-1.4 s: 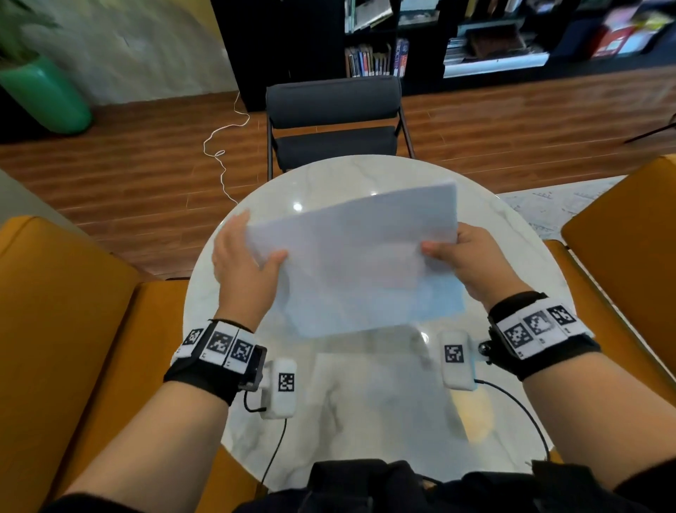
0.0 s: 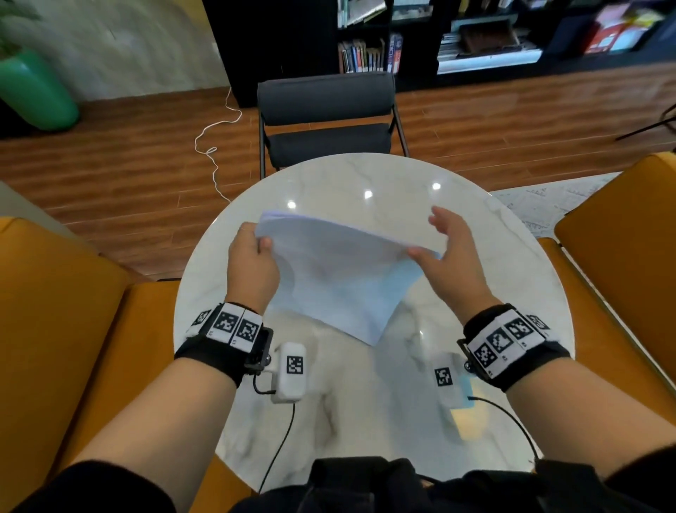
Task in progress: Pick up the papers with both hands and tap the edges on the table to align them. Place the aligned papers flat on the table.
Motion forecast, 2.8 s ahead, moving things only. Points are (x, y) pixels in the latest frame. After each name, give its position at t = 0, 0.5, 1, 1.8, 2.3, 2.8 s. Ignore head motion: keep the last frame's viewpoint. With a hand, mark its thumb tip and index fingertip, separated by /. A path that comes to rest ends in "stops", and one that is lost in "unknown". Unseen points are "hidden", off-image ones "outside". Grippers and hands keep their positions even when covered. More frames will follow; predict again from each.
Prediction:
stack of white papers: (343, 273) (346, 265) (364, 279) (369, 270) stops
left hand: (262, 234)/(269, 230) (282, 251)/(239, 225) (308, 284)/(294, 255) (326, 268)/(309, 244) (348, 278)/(345, 251) (365, 316)/(344, 255)
right hand: (411, 247)/(431, 210) (403, 257)/(401, 255) (408, 276)/(408, 278) (407, 266)/(415, 263) (391, 271)/(385, 248) (375, 303)/(385, 248)

